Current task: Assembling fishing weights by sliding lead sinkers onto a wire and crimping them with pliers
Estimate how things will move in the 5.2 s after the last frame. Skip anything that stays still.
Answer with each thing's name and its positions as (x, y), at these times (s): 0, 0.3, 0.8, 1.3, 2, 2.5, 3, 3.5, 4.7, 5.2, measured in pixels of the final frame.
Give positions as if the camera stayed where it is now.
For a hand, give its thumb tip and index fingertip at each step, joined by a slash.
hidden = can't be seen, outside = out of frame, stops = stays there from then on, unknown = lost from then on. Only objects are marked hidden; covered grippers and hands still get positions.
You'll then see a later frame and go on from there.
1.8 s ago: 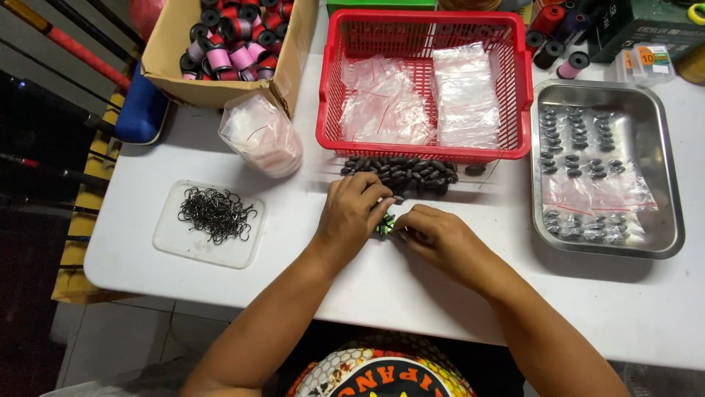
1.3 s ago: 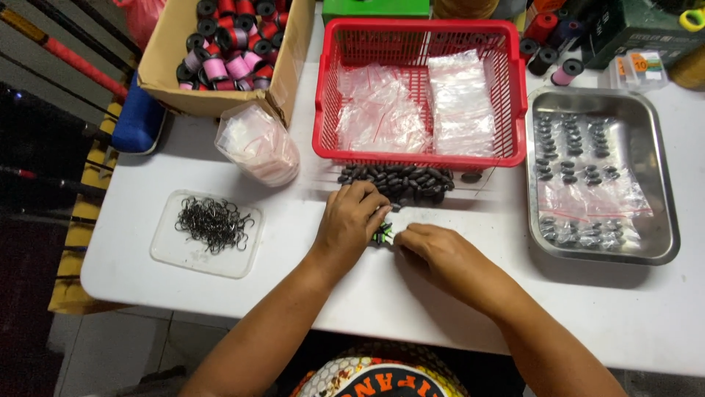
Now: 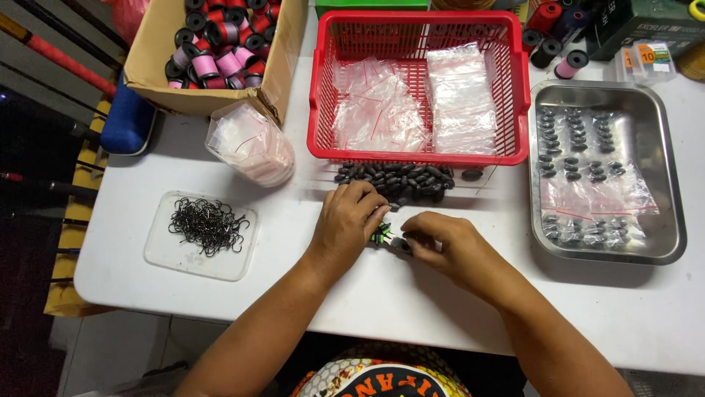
green-handled needle-nose pliers: (382, 235) (380, 236) (382, 234) (381, 235) (380, 235) (382, 235) (399, 241) (399, 241) (383, 237) (387, 235)
left hand: (387, 206)/(383, 207) (388, 207)/(383, 207) (384, 209)/(386, 205) (388, 208)/(383, 208) (387, 208)/(383, 207) (388, 208)/(385, 208) (432, 230)/(435, 194) (422, 222)/(423, 197) (395, 193)/(401, 181) (397, 193)/(402, 181)
right hand: (412, 243)/(401, 233) (403, 244)/(393, 241) (408, 250)/(414, 256) (406, 248)/(400, 247) (406, 244)/(402, 246) (411, 254)/(401, 250) (447, 195)/(431, 196) (436, 199)/(418, 208) (404, 246)/(404, 246) (398, 244)/(403, 249)

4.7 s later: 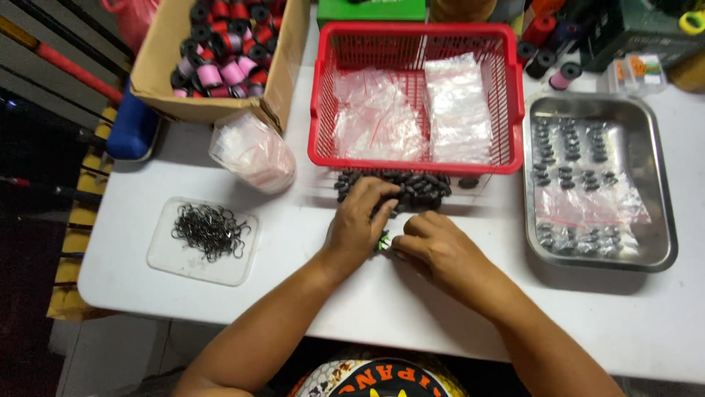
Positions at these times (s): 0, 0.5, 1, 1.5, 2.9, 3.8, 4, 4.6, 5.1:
right hand: (402, 251)/(402, 251) (396, 250)/(401, 255) (399, 250)/(406, 258) (411, 240)/(423, 251) (403, 234)/(402, 227) (414, 234)/(409, 223) (420, 232)/(414, 218) (421, 240)/(412, 235) (407, 250)/(402, 251)

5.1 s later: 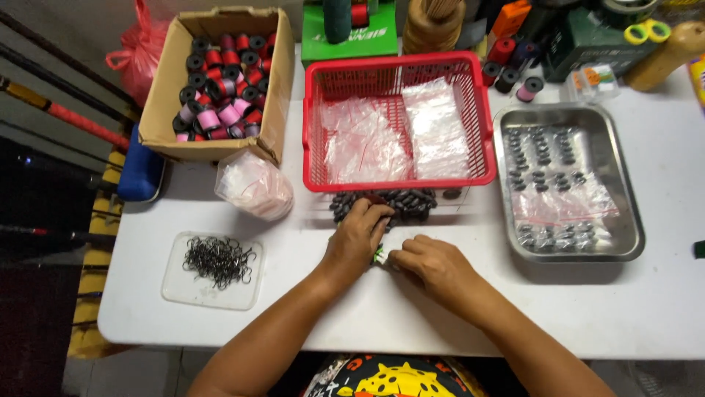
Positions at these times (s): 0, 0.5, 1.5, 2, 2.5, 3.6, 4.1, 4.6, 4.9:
oval dark lead sinker: hidden hidden hidden hidden hidden hidden (434, 216) (443, 202) (439, 204)
left hand: (385, 220)/(392, 212) (384, 220)/(391, 209) (388, 227)/(398, 216) (388, 228)/(397, 217) (388, 229)/(396, 217) (382, 221)/(390, 212) (384, 217)/(389, 209) (439, 235)/(440, 206) (441, 248)/(437, 209)
right hand: (399, 263)/(395, 263) (404, 263)/(394, 261) (391, 257)/(398, 260) (396, 250)/(395, 253) (391, 256)/(384, 252) (397, 268)/(389, 266) (440, 219)/(431, 209) (451, 207)/(443, 199) (448, 207)/(440, 197)

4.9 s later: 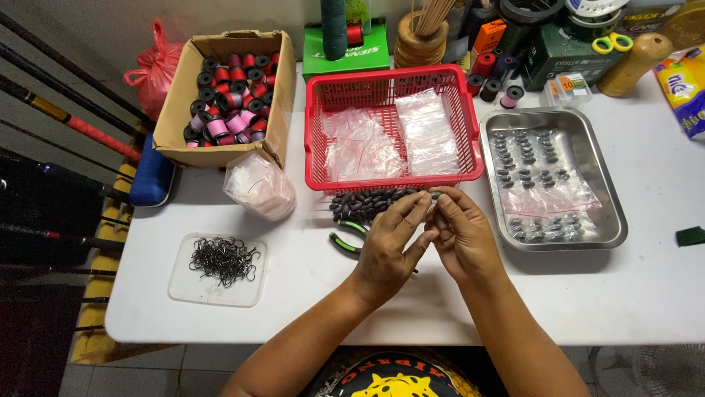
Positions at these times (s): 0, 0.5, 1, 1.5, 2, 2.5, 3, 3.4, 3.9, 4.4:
oval dark lead sinker: (434, 196) (437, 194) (441, 189) (444, 184) (441, 185) hidden hidden hidden hidden hidden
left hand: (437, 231)/(431, 195) (447, 238)/(432, 192) (438, 231)/(429, 189) (425, 220)/(417, 184) (419, 230)/(413, 194) (392, 238)/(385, 212) (369, 241)/(366, 215) (369, 241)/(371, 222) (388, 257)/(391, 236) (366, 228)/(360, 223)
right hand: (442, 198)/(434, 190) (440, 193)/(434, 186) (447, 189)/(444, 180) (445, 186)/(446, 175) (442, 188)/(437, 178) (439, 198)/(434, 187) (402, 232)/(400, 220) (388, 242)/(385, 231) (416, 220)/(413, 206) (412, 229)/(412, 228)

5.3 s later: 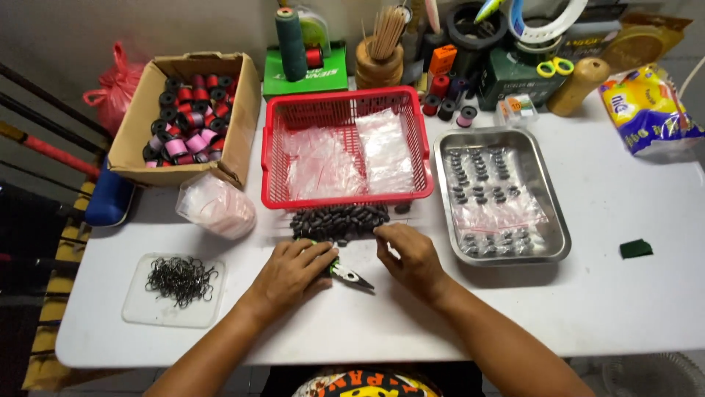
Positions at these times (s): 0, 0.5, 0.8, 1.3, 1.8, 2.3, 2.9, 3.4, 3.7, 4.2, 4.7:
green-handled needle-nose pliers: (336, 269) (329, 271) (332, 279) (329, 277) (334, 268) (332, 265) (326, 262) stops
oval dark lead sinker: hidden hidden (388, 217) (409, 203) (405, 206) (377, 228) hidden hidden hidden hidden hidden
left hand: (335, 281)/(336, 249) (328, 283)/(330, 253) (333, 295)/(333, 264) (331, 292)/(329, 261) (334, 281)/(336, 251) (333, 273)/(335, 251) stops
right hand: (373, 237)/(371, 233) (380, 234)/(372, 228) (395, 222)/(392, 210) (410, 209)/(407, 197) (409, 210)/(404, 200) (382, 234)/(376, 220) (339, 261)/(344, 264) (344, 265)/(346, 269) (347, 266)/(341, 269) (359, 267)/(352, 271) (347, 266)/(342, 269)

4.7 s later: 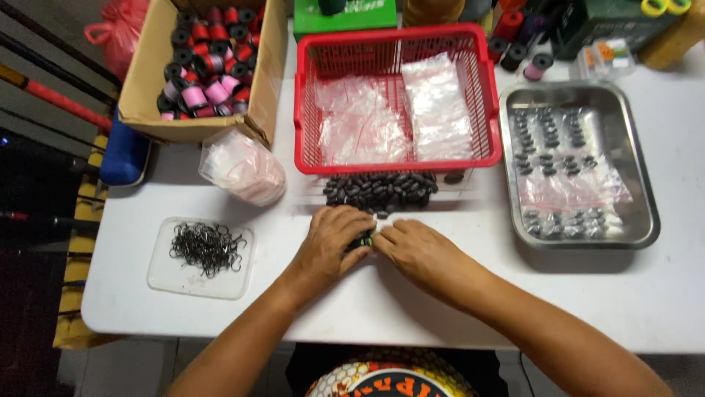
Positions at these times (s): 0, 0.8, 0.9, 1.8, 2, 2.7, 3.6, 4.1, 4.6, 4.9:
right hand: (391, 245)/(384, 248) (397, 247)/(387, 254) (400, 247)/(389, 254) (385, 238)/(387, 241) (389, 244)/(392, 247) (406, 225)/(399, 213) (389, 243)/(388, 246) (375, 238)/(379, 244) (391, 248)/(389, 249) (389, 248)/(388, 251)

